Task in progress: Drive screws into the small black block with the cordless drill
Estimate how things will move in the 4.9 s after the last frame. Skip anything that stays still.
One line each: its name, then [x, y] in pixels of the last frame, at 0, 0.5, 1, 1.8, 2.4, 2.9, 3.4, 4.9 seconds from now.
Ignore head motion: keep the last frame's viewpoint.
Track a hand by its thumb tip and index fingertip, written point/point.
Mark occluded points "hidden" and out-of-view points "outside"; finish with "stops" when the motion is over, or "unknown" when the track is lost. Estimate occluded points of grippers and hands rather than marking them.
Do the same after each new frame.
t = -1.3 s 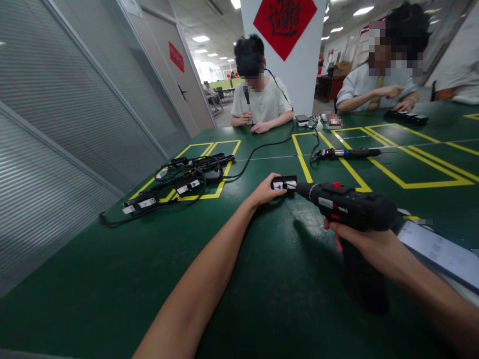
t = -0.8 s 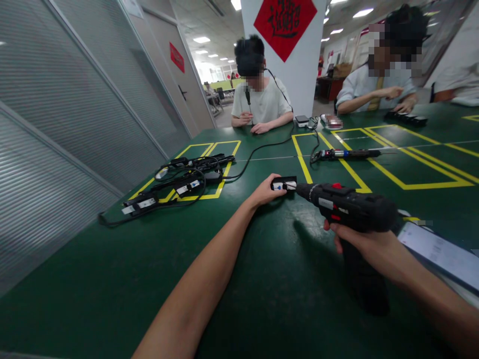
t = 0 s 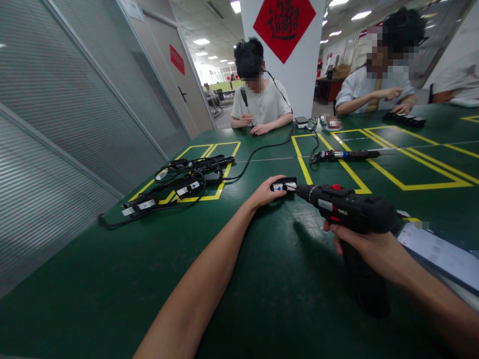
right hand: [331, 226]/[338, 247] [333, 225]/[336, 246] [331, 224]/[335, 243] [333, 225]/[332, 239] [332, 226]/[336, 245] [332, 226]/[337, 247] [331, 225]/[338, 247] [332, 226]/[334, 242]

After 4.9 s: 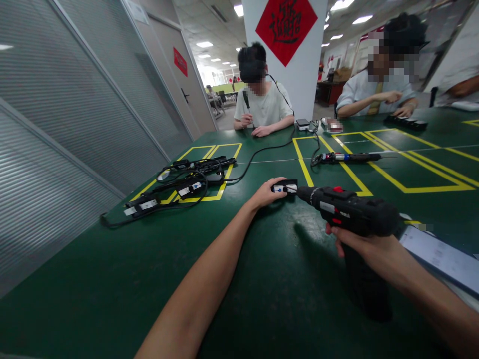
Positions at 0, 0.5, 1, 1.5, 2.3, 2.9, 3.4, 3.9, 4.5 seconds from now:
right hand: [333, 228]/[335, 244] [332, 229]/[337, 245] [333, 228]/[339, 247] [332, 229]/[342, 251] [333, 228]/[340, 248] [333, 232]/[336, 245] [333, 230]/[339, 247] stops

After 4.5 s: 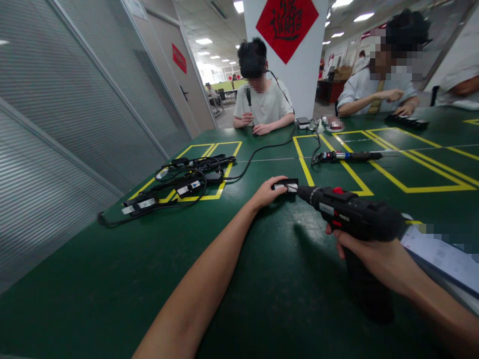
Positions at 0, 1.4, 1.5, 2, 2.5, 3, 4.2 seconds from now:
right hand: [334, 231]/[341, 248] [334, 229]/[334, 239] [334, 229]/[336, 241] [332, 231]/[343, 249] [333, 231]/[342, 251] [333, 230]/[340, 248] [332, 230]/[336, 244]

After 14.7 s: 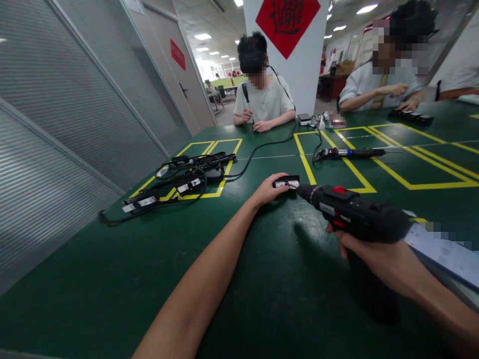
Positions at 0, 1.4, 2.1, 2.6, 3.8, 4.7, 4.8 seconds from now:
right hand: [336, 231]/[335, 237] [337, 227]/[338, 239] [337, 227]/[336, 234] [333, 229]/[330, 231] [335, 227]/[338, 242] [337, 228]/[342, 245] [336, 228]/[343, 246]

